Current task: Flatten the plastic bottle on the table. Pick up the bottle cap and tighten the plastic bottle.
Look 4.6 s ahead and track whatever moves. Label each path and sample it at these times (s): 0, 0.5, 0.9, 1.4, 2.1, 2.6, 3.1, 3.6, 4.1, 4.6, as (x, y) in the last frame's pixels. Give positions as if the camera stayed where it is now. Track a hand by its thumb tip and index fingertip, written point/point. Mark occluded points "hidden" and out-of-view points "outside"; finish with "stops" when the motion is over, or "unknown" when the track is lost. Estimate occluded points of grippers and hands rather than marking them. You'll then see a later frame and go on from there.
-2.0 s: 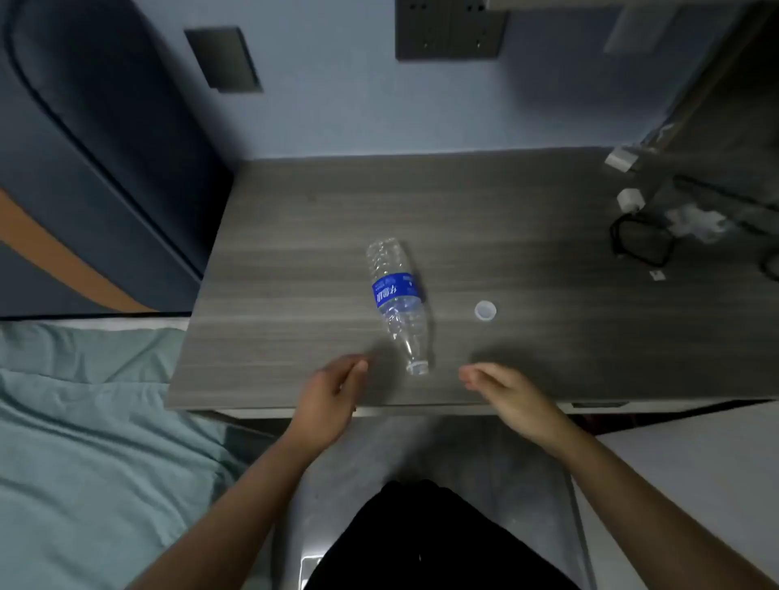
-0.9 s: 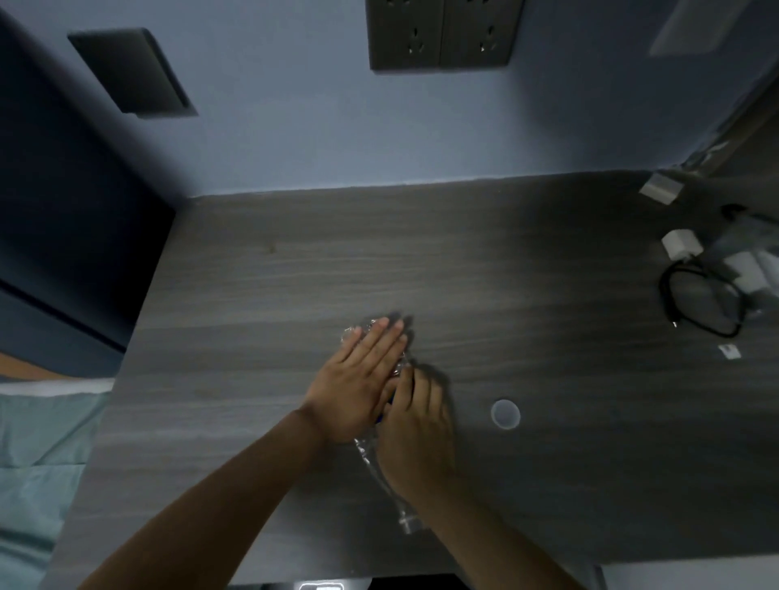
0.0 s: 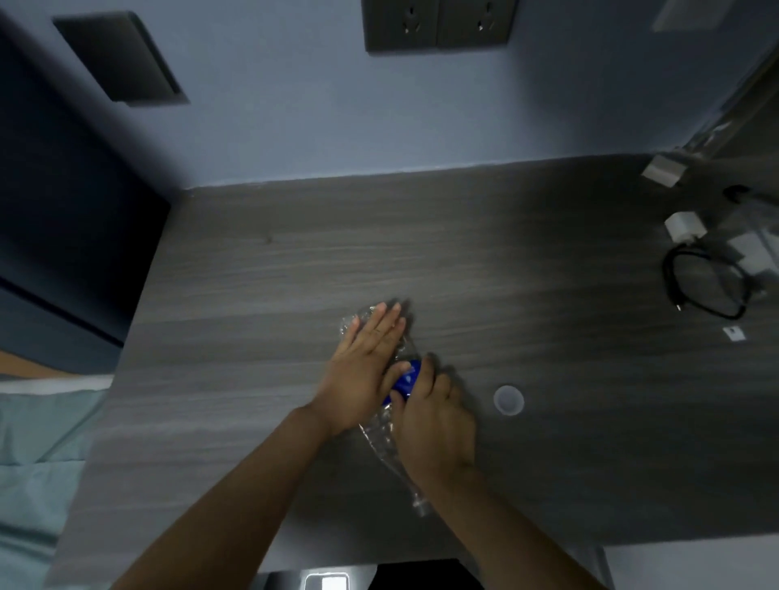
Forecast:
clear plastic bottle with blue label: (389, 397) (395, 392) (398, 392) (377, 384) (357, 372) (349, 375) (349, 383) (352, 387) (355, 395) (402, 410)
white bottle cap: (509, 400) (509, 400) (509, 400) (516, 402) (459, 452) (459, 449) (456, 454) (460, 462) (459, 469) (488, 525)
left hand: (406, 358)/(403, 313) (370, 359)/(348, 345) (390, 367)/(394, 366) (363, 365)/(366, 364) (337, 353)/(341, 354) (335, 356)/(335, 356) (331, 364)/(330, 368) (334, 370)/(337, 372) (334, 375)/(339, 376) (406, 409)/(412, 406)
right hand: (387, 412)/(430, 374) (409, 376)/(426, 364) (416, 372)/(420, 370) (511, 401)/(513, 400) (460, 439)/(446, 434) (459, 436)/(446, 430) (452, 444)/(444, 446) (464, 435)/(451, 459) (453, 460)/(446, 468) (511, 536)/(504, 540)

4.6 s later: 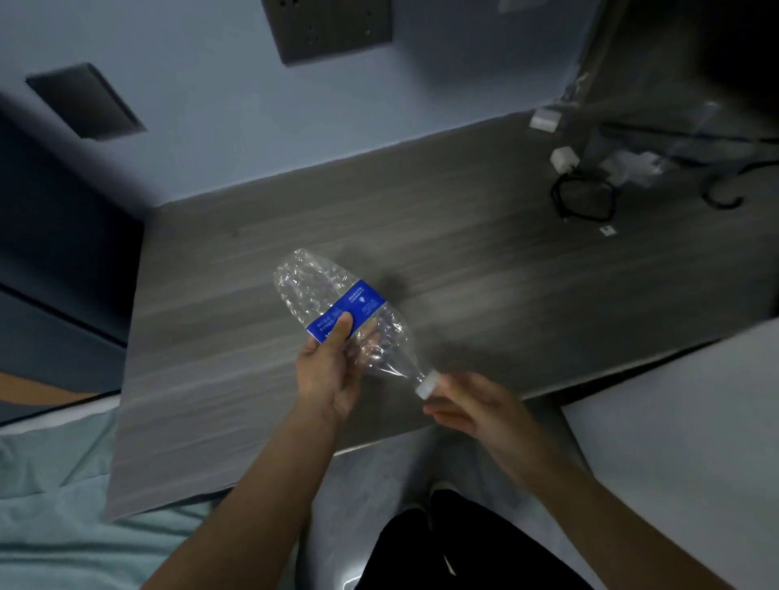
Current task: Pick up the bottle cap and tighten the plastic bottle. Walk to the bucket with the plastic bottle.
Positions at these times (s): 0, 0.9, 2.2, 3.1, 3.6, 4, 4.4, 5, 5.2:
clear plastic bottle with blue label: (349, 316) outside outside hidden hidden hidden hidden hidden hidden
white bottle cap: (427, 384) outside outside hidden hidden hidden hidden hidden hidden
left hand: (356, 320)/(359, 316) outside outside unknown
right hand: (439, 380)/(433, 382) outside outside unknown

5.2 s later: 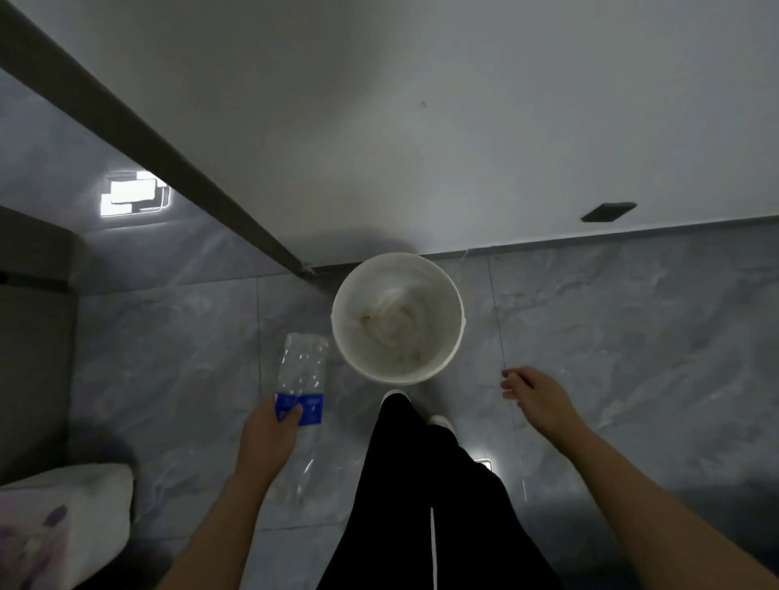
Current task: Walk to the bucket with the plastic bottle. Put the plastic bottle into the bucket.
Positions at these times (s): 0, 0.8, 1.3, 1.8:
clear plastic bottle with blue label: (299, 412) (394, 320) stops
left hand: (296, 409)/(297, 414) (393, 310)/(390, 312) (398, 319)/(390, 319) (395, 320)/(384, 320)
right hand: (513, 376)/(502, 373) (453, 288)/(449, 279) (458, 294)/(451, 286) (457, 294)/(452, 285)

